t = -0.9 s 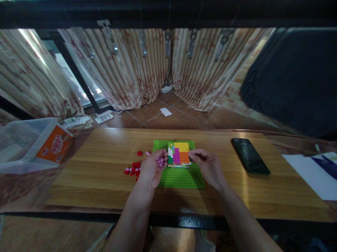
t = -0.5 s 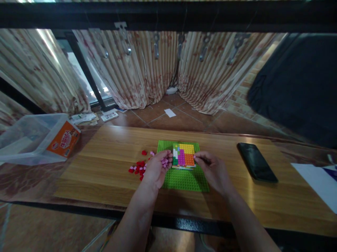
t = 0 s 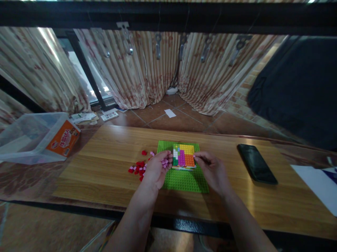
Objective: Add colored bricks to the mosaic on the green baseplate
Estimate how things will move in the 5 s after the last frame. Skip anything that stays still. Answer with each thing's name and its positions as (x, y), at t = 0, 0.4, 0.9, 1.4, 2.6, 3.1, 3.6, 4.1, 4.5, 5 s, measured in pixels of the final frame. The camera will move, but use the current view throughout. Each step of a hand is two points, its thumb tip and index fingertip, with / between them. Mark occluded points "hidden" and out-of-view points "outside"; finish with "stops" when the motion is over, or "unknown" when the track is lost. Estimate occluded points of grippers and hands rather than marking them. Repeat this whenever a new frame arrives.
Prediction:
handful of small pink bricks: (165, 163) (165, 163) (165, 164) (170, 157) (169, 159) (164, 160) (164, 160) (165, 160) (165, 161) (168, 159)
small pink brick: hidden hidden hidden hidden (200, 153) (195, 158) (196, 158) (195, 159) (194, 158) hidden
left hand: (169, 152)/(171, 153) (169, 152)/(171, 154) (170, 152)/(171, 153) (165, 144)/(176, 146) (166, 147)/(174, 148) (167, 151)/(168, 150) (167, 152)/(168, 150) (167, 152)/(169, 150) (169, 152)/(170, 151) (164, 145)/(174, 148)
right hand: (196, 158)/(193, 157) (195, 156)/(194, 155) (194, 155)/(195, 155) (189, 158)/(184, 155) (201, 154)/(200, 152) (196, 160)/(193, 158) (197, 160)/(194, 159) (195, 160)/(196, 158) (194, 159)/(195, 157) (191, 158)/(190, 156)

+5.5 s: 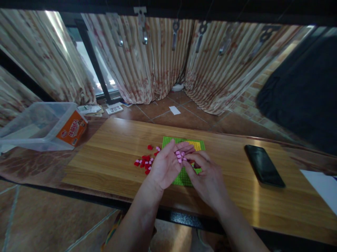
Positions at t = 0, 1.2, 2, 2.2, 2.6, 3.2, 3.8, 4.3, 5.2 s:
handful of small pink bricks: (180, 156) (172, 153) (172, 153) (172, 153) (172, 154) (174, 155) (183, 161) (183, 161) (175, 158)
small pink brick: hidden hidden hidden hidden hidden hidden hidden (194, 157) (206, 155)
left hand: (174, 140)/(188, 144) (170, 140)/(179, 143) (170, 140)/(179, 143) (170, 141)/(179, 143) (171, 141)/(180, 144) (173, 141)/(183, 144) (178, 142)/(193, 148) (180, 144)/(195, 149) (177, 145)/(187, 147)
right hand: (186, 161)/(183, 159) (203, 159)/(203, 157) (201, 158)/(200, 155) (202, 158)/(200, 156) (201, 158)/(201, 156) (203, 156)/(204, 155) (188, 161)/(183, 157) (196, 158)/(193, 157) (205, 155)/(206, 156)

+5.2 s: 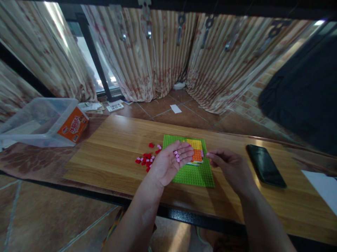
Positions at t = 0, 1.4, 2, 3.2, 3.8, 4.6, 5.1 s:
handful of small pink bricks: (177, 156) (178, 156) (177, 153) (181, 151) (168, 152) (169, 155) (170, 156)
small pink brick: (208, 154) (201, 153) hidden hidden hidden hidden hidden
small pink brick: hidden hidden hidden (188, 159) (206, 160) (201, 157) (201, 155)
left hand: (179, 143)/(189, 145) (181, 144)/(190, 146) (173, 137)/(188, 141) (172, 137)/(190, 138) (173, 144)/(174, 144) (174, 145)/(177, 145) (175, 145)/(177, 145)
right hand: (207, 154)/(208, 155) (201, 156)/(203, 157) (208, 153)/(211, 154) (192, 159)/(190, 160) (207, 161)/(204, 159) (199, 159)/(200, 158) (201, 155)/(200, 158)

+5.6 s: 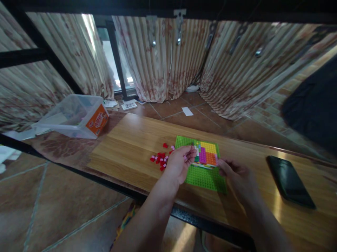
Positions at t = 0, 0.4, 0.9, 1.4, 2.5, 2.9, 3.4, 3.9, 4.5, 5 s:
handful of small pink bricks: (186, 158) (148, 142) (136, 141) (142, 143) (141, 143) (141, 143) (152, 144) hidden hidden hidden
bunch of red and pink bricks: (161, 160) (161, 160) (155, 158) hidden hidden hidden (163, 142) (150, 142) (154, 147) (157, 148)
left hand: (191, 147)/(194, 148) (150, 134)/(151, 132) (137, 133)/(137, 131) (143, 134)/(143, 133) (143, 135)/(143, 134) (143, 136)/(144, 134) (151, 136)/(155, 135) (152, 134)/(155, 131) (156, 139)/(156, 133) (157, 141)/(156, 130)
right hand: (220, 160)/(218, 162) (186, 171)/(187, 159) (148, 160)/(153, 148) (152, 155)/(154, 156) (152, 151)/(155, 152) (153, 150)/(155, 150) (161, 130)/(159, 137) (148, 126)/(149, 132) (160, 120)/(155, 126) (173, 110)/(162, 119)

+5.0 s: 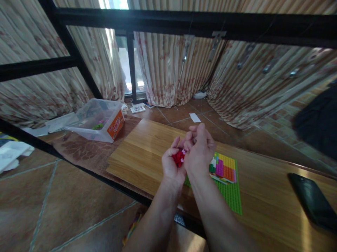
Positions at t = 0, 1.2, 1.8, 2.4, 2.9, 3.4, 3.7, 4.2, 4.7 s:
bunch of red and pink bricks: (180, 157) (178, 158) (169, 156) (162, 154) (171, 158) (157, 152) (165, 155) (154, 152) (155, 152)
left hand: (180, 150)/(179, 139) (174, 146)/(177, 141) (166, 145)/(171, 141) (159, 144)/(160, 139) (169, 146)/(173, 143) (153, 145)/(154, 139) (161, 147)/(164, 143) (151, 143)/(152, 140) (152, 144)/(154, 140)
right hand: (206, 123)/(191, 131) (192, 167)/(189, 162) (184, 158)/(182, 153) (188, 161)/(185, 162) (180, 153)/(176, 147) (174, 162)/(171, 164) (172, 150)/(169, 148) (178, 182)/(175, 185) (172, 163)/(171, 165)

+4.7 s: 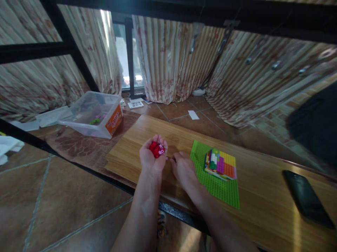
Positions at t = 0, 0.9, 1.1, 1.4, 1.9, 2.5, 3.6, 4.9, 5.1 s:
bunch of red and pink bricks: (156, 149) (171, 151) (186, 154) (194, 157) (199, 154) (209, 164) (210, 164) (213, 161) (213, 161)
small pink brick: (167, 158) (182, 148) (206, 146) (265, 154) (247, 151) (260, 154) (248, 154) (256, 158) (256, 158)
left hand: (154, 140)/(156, 137) (168, 143)/(172, 139) (184, 144)/(187, 141) (191, 147)/(196, 143) (196, 145)/(201, 142) (204, 153)/(210, 151) (205, 153)/(212, 150) (207, 149)/(217, 147) (207, 150)/(218, 148)
right hand: (173, 160)/(172, 161) (182, 151)/(178, 151) (208, 151)/(203, 147) (258, 155)/(256, 152) (244, 155)/(240, 151) (255, 157)/(249, 156) (247, 158)/(241, 153) (225, 167)/(221, 163) (222, 167)/(219, 166)

